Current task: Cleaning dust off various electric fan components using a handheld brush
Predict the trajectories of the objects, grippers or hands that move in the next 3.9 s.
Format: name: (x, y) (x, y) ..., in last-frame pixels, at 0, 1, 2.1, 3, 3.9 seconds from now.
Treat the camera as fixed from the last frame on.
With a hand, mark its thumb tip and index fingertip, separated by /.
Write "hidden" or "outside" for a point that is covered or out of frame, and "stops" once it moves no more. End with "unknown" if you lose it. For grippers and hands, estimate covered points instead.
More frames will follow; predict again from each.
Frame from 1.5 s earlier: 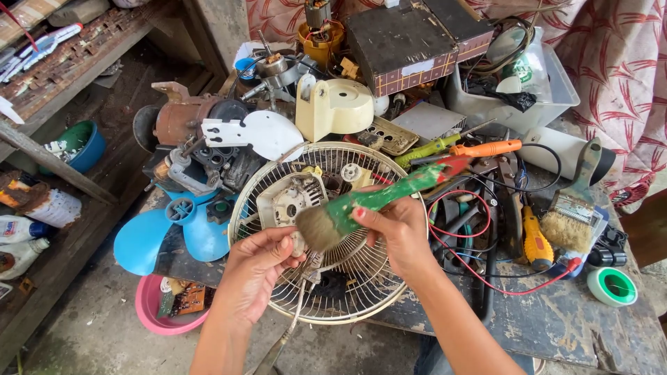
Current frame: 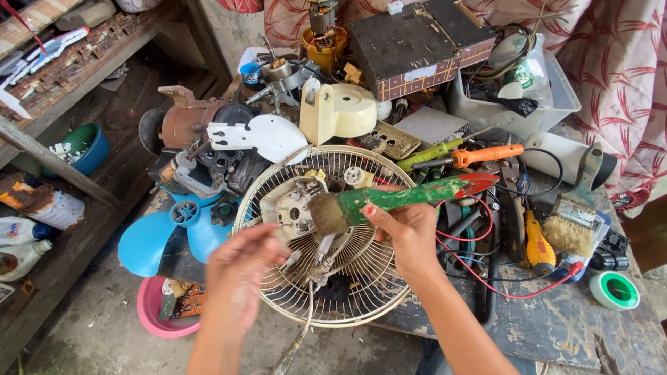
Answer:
green paintbrush with red tip: (394, 198) (398, 200) (393, 196) (370, 217) (379, 211)
small white plastic pin: (293, 258) (293, 258) (301, 244) hidden (298, 252)
left hand: (278, 242)/(276, 225) (261, 236)/(266, 222) (303, 252)/(304, 248) (298, 259)/(304, 229) (296, 266)/(302, 234)
right hand: (366, 209)/(381, 218) (369, 210)/(374, 218) (372, 207)/(374, 188) (352, 228)/(349, 212) (350, 228)/(351, 213)

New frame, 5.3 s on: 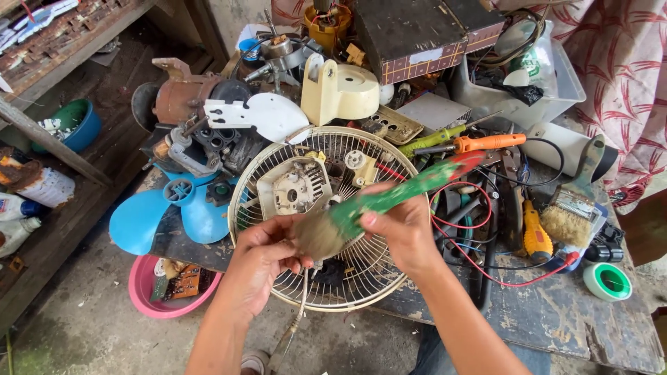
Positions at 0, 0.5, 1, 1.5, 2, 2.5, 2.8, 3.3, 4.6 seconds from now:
green paintbrush with red tip: (380, 201) (377, 200) (394, 190) (399, 188) (383, 203) (402, 189) (400, 193) (404, 192) (356, 179)
white vented motor cover: (293, 189) (293, 189) (293, 189) (293, 189) (293, 189) (293, 189) (293, 189) (293, 189) (294, 225)
small white plastic pin: hidden (301, 251) (301, 235) (296, 234) (256, 211) (212, 187) (223, 176) (239, 202) hidden
left hand: (301, 254)/(312, 222) (302, 254)/(311, 226) (297, 247)/(306, 219) (294, 241)/(305, 216) (300, 249)/(311, 224) (221, 197)/(207, 177) (226, 186)/(220, 174) (252, 198)/(248, 183) (266, 206)/(271, 207)
right hand: (363, 210)/(362, 195) (352, 216)/(354, 200) (361, 206)/(364, 191) (369, 200)/(372, 186) (361, 212)/(360, 198) (372, 194)/(395, 229) (372, 197)/(371, 190) (374, 196)/(375, 186) (344, 186)/(340, 178)

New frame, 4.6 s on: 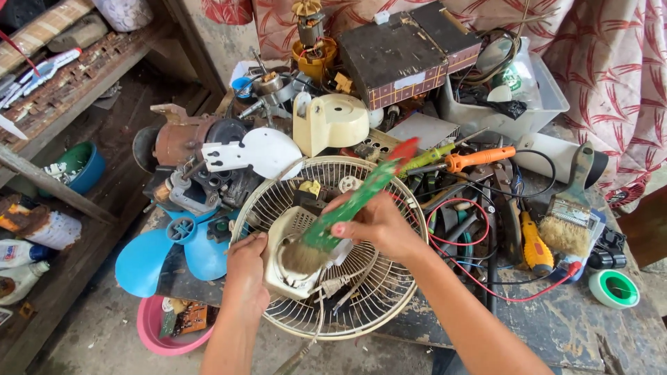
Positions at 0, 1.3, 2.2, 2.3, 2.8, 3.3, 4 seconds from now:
green paintbrush with red tip: (348, 208) (382, 186) (370, 184) (371, 187) (371, 188) (360, 190) (365, 187)
white vented motor cover: (293, 255) (307, 251) (297, 250) stops
left hand: (265, 238)/(270, 238) (291, 244)/(281, 235) unknown
right hand: (337, 216)/(332, 208) (360, 197)/(361, 187) (346, 197)/(356, 180) (347, 196)/(357, 181) (351, 200)/(356, 177) (345, 204)/(348, 182) (347, 198)/(354, 179)

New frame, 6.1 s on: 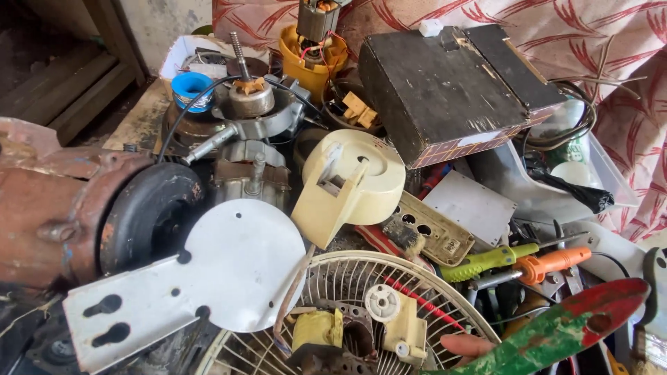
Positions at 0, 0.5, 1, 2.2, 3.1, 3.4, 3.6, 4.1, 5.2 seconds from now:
green paintbrush with red tip: (537, 342) (461, 359) (512, 357) (472, 285) (502, 275) (506, 258) (429, 274) (471, 255) (457, 249)
gray metal fan bracket: hidden hidden hidden outside outside (344, 371) outside outside outside
right hand: (454, 343)/(441, 322) outside/(428, 338) outside/(475, 330) (455, 312)/(450, 283) (449, 306)/(457, 273) (461, 281)/(466, 249) (422, 293)/(409, 259) (434, 289)/(420, 255) (433, 272)/(420, 244)

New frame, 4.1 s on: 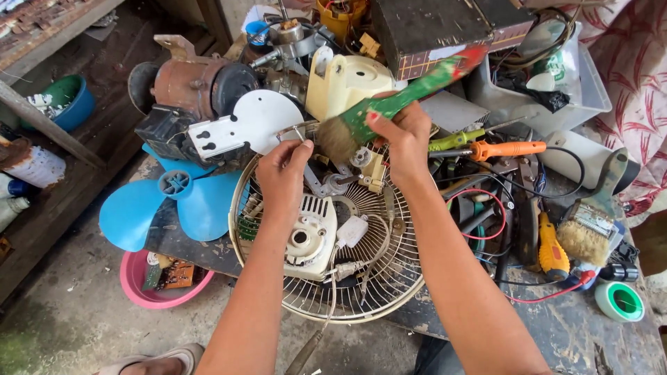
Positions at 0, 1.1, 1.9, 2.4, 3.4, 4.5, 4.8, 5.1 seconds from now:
green paintbrush with red tip: (396, 102) (395, 106) (408, 106) (396, 109) (386, 113) (379, 113) (399, 108) (403, 104)

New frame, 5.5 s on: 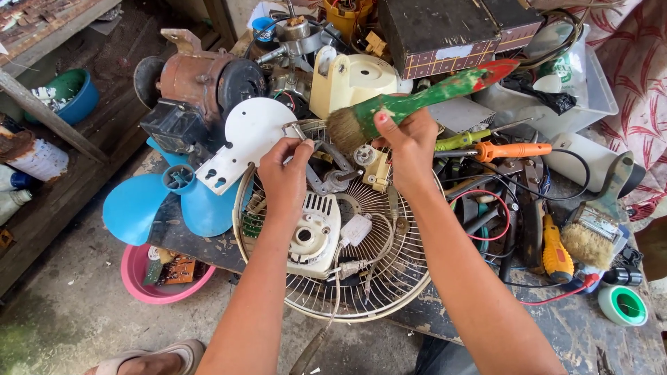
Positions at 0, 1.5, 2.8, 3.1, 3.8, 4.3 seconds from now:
green paintbrush with red tip: (413, 103) (407, 104) (382, 179) (429, 142) (378, 149) (393, 150)
white vented motor cover: (312, 235) (312, 235) (315, 222) (300, 216) stops
gray metal fan bracket: (327, 174) (326, 177) (342, 162) hidden hidden hidden
left hand: (308, 142)/(311, 146) (308, 142)/(313, 147) (339, 254)/(295, 193) (310, 218)/(295, 193) (268, 186)/(307, 183) (266, 183)/(311, 179)
right hand: (377, 116)/(380, 109) (375, 117)/(377, 111) (371, 195)/(371, 182) (390, 160)/(392, 158) (335, 176)/(337, 158) (342, 173)/(347, 152)

